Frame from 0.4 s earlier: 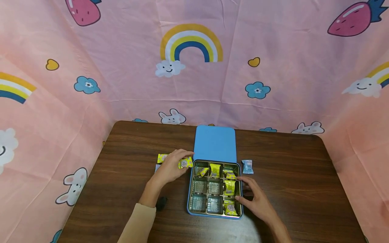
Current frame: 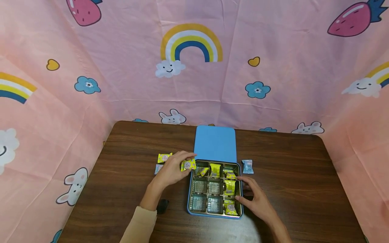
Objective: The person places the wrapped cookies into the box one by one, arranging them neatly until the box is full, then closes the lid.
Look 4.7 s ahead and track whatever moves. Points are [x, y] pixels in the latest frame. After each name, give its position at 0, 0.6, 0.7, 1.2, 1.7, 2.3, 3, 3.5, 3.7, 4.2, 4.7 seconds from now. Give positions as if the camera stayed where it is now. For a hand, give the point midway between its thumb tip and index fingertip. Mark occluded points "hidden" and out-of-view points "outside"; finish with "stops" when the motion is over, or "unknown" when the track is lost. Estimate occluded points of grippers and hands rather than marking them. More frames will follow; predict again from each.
yellow wrapped cookie: [188, 165] [195, 171] [196, 172] [200, 179] [202, 183] [203, 187] stops
left hand: [188, 162] [195, 170] [195, 171] [200, 178] [201, 181] [193, 171] [181, 159] [175, 158] [175, 157] stops

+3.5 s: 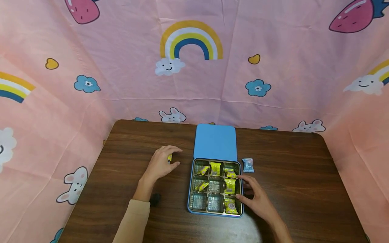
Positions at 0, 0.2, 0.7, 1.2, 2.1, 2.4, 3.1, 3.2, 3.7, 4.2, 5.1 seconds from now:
yellow wrapped cookie: [169, 157] [169, 157] [169, 156] [172, 155] [178, 157] [185, 163] [199, 173] [201, 174] [209, 179] [215, 181] [216, 186]
left hand: [175, 157] [175, 156] [172, 156] [173, 155] [179, 157] [187, 164] [201, 174] [202, 176] [210, 181] [215, 182] [207, 175]

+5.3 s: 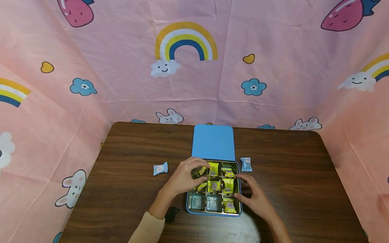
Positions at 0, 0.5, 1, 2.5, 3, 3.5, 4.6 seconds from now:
blue wrapped cookie: [160, 169] [160, 169] [160, 169] [162, 168] [167, 169] [174, 169] [193, 189]
left hand: [202, 173] [187, 167] [175, 164] [162, 167] [167, 166] [174, 167] [194, 187]

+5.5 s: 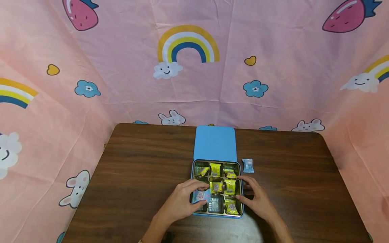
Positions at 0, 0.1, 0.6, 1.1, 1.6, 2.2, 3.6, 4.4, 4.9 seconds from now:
blue wrapped cookie: [248, 165] [248, 165] [248, 165] [248, 165] [248, 165] [248, 165] [247, 162] [249, 168] [243, 174]
left hand: [201, 195] [202, 195] [202, 197] [200, 196] [196, 190] [194, 190] stops
right hand: [230, 185] [230, 185] [230, 186] [230, 185] [239, 175] [240, 170] [241, 163] [244, 170] [237, 177]

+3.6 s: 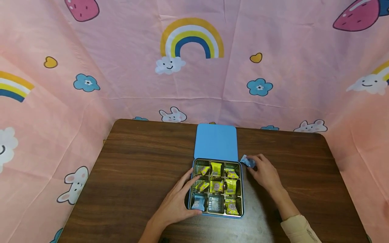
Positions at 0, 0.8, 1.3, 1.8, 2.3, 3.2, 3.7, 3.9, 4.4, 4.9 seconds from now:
blue wrapped cookie: [248, 162] [251, 168] [244, 175] [233, 185] [227, 195] [215, 204] stops
left hand: [195, 193] [193, 192] [193, 191] [188, 186] [186, 184] [184, 181] [182, 172] [182, 168] [182, 161] [183, 156]
right hand: [242, 163] [245, 170] [238, 177] [227, 189] [221, 199] [217, 202] [228, 185] [232, 181] [238, 168] [238, 159]

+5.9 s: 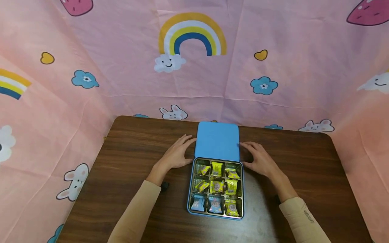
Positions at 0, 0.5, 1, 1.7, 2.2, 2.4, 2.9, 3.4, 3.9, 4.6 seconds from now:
blue square tin lid: [218, 141] [217, 141] [217, 142] [218, 140] [219, 135] [219, 135] [220, 142] [220, 157] [220, 165] [218, 177]
left hand: [189, 149] [190, 150] [193, 151] [195, 150] [194, 146] [193, 145] [191, 151] [190, 165] [190, 172] [188, 184]
right hand: [234, 153] [231, 153] [230, 153] [231, 151] [232, 148] [234, 149] [235, 157] [236, 172] [237, 182] [236, 195]

